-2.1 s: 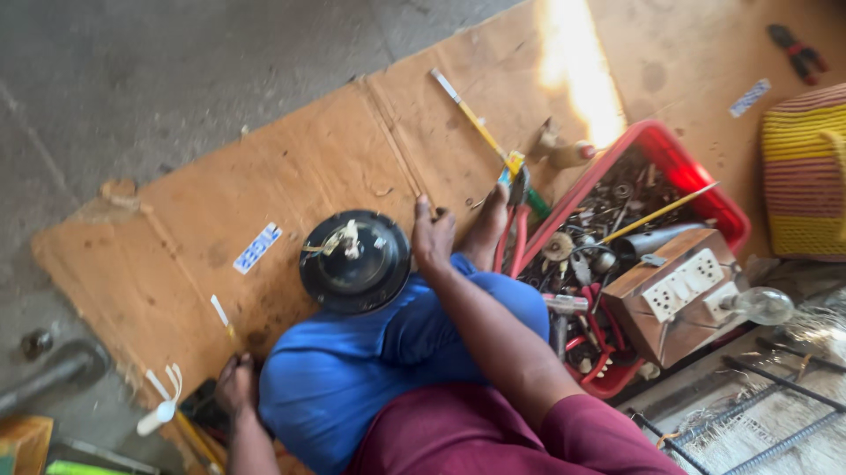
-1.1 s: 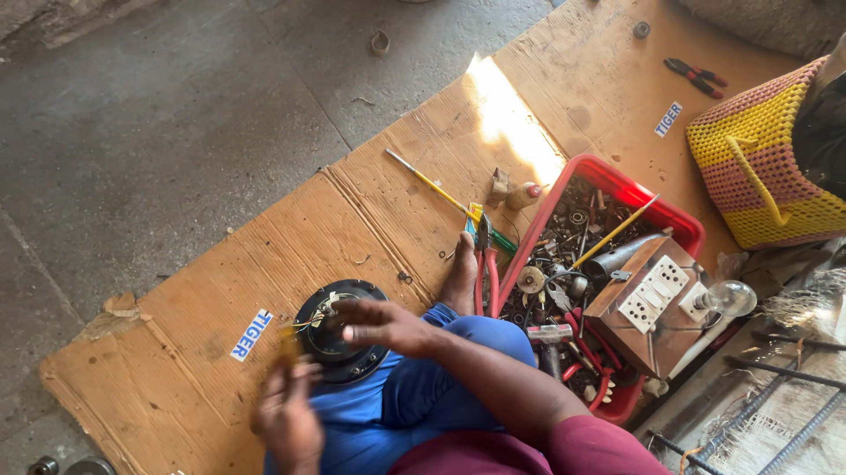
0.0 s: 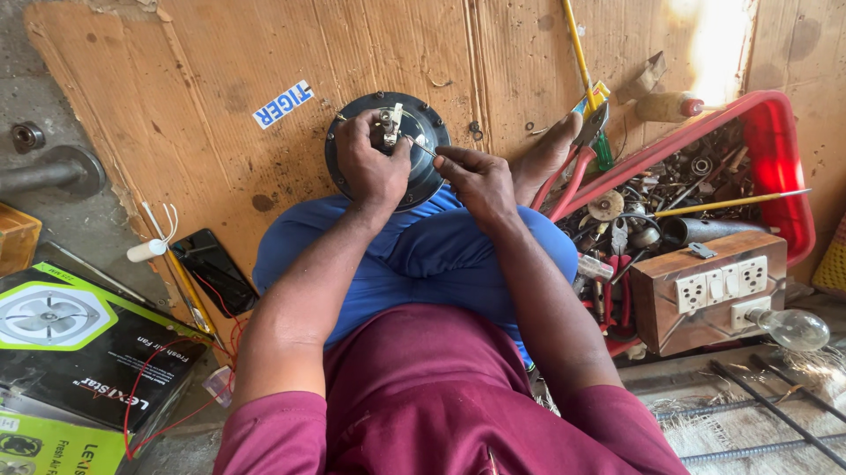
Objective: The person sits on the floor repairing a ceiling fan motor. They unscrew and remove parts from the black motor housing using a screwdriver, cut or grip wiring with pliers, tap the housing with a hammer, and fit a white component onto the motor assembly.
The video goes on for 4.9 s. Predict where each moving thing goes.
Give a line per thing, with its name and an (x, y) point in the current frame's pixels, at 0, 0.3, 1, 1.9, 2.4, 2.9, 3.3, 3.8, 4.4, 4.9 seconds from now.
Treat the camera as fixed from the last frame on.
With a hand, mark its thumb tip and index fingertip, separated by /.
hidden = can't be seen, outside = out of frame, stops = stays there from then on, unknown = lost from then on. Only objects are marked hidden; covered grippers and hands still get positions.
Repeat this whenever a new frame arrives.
left hand: (408, 135)/(381, 104) (407, 133)/(385, 104) (406, 133)/(385, 115) (409, 132)/(388, 119) (409, 133)/(391, 110) (407, 136)/(391, 113) stops
right hand: (438, 159)/(439, 150) (435, 162)/(437, 149) (439, 156)/(440, 141) (436, 161)/(436, 151) (439, 156)/(439, 152) (436, 159)/(435, 162) (433, 165)/(434, 158) (440, 152)/(438, 154) (429, 152)/(433, 156) (423, 168)/(431, 149)

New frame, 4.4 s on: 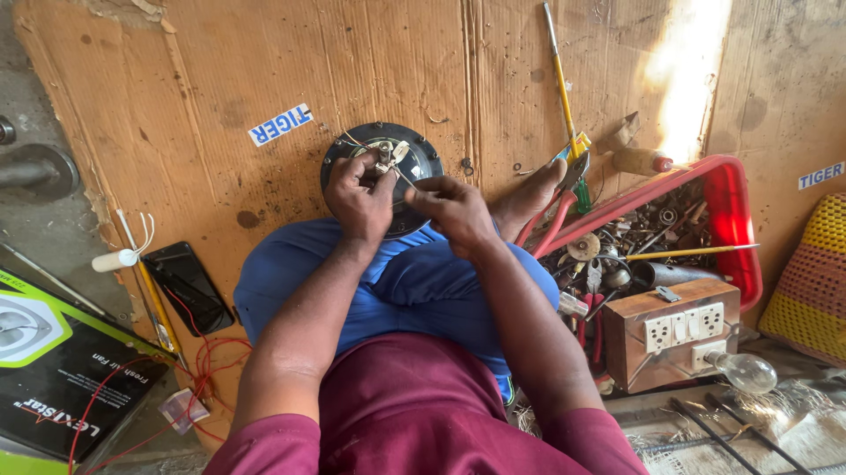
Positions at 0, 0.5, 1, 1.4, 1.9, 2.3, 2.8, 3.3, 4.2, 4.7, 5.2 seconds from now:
small yellow-handled screwdriver: (414, 187) (416, 193) (421, 197) (413, 190) (418, 186) (419, 190) (420, 190) (417, 187) (456, 173) (462, 171) (490, 176)
left hand: (395, 168)/(383, 151) (395, 167)/(383, 153) (396, 167)/(383, 160) (396, 167)/(381, 162) (399, 165)/(382, 161) (399, 167)/(387, 162) (397, 163)/(381, 160) (396, 166)/(382, 161) (181, 188)/(177, 176) unknown
right hand: (418, 186)/(421, 189) (412, 201)/(420, 182) (424, 182)/(414, 199) (412, 201)/(417, 186) (420, 188)/(418, 183) (419, 200)/(425, 186) (413, 193)/(418, 180) (418, 184)/(420, 183) (446, 181)/(445, 171) (454, 188)/(451, 177) (482, 189)/(483, 170)

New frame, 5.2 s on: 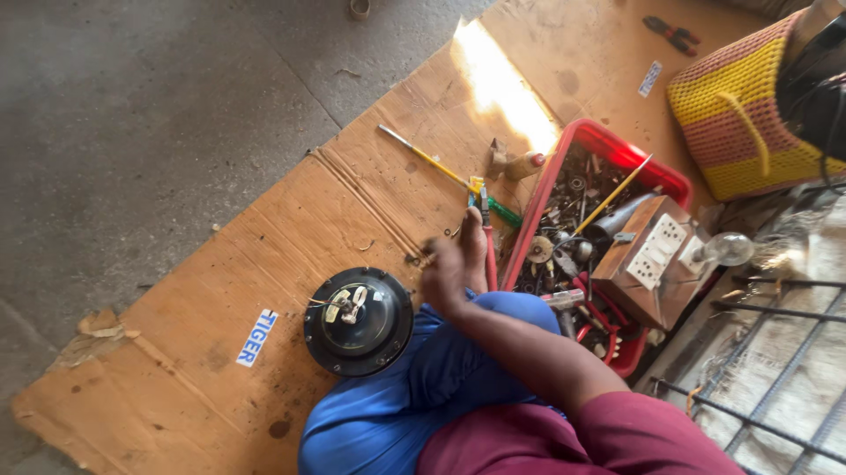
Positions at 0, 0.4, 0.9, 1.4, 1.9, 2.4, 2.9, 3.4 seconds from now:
small yellow-handled screwdriver: (431, 251) (407, 260) (376, 272) (371, 263) (375, 269) (387, 266) (398, 263) (395, 276)
white cylindrical capacitor with wires: hidden outside (292, 343) (329, 328) (329, 300) (329, 304) (326, 312) (326, 315)
left hand: (194, 446)/(184, 446) outside (293, 339)/(297, 329) (329, 316)/(328, 311) (339, 286)/(338, 292) (347, 335)/(346, 337) (325, 318)/(321, 319) (344, 315)/(337, 310)
right hand: (434, 263)/(423, 251) (411, 264)/(409, 259) (348, 303)/(363, 267) (356, 286)/(347, 272) (354, 288)/(348, 274) (377, 300)/(365, 285) (377, 286)/(378, 282) (387, 297)/(388, 300)

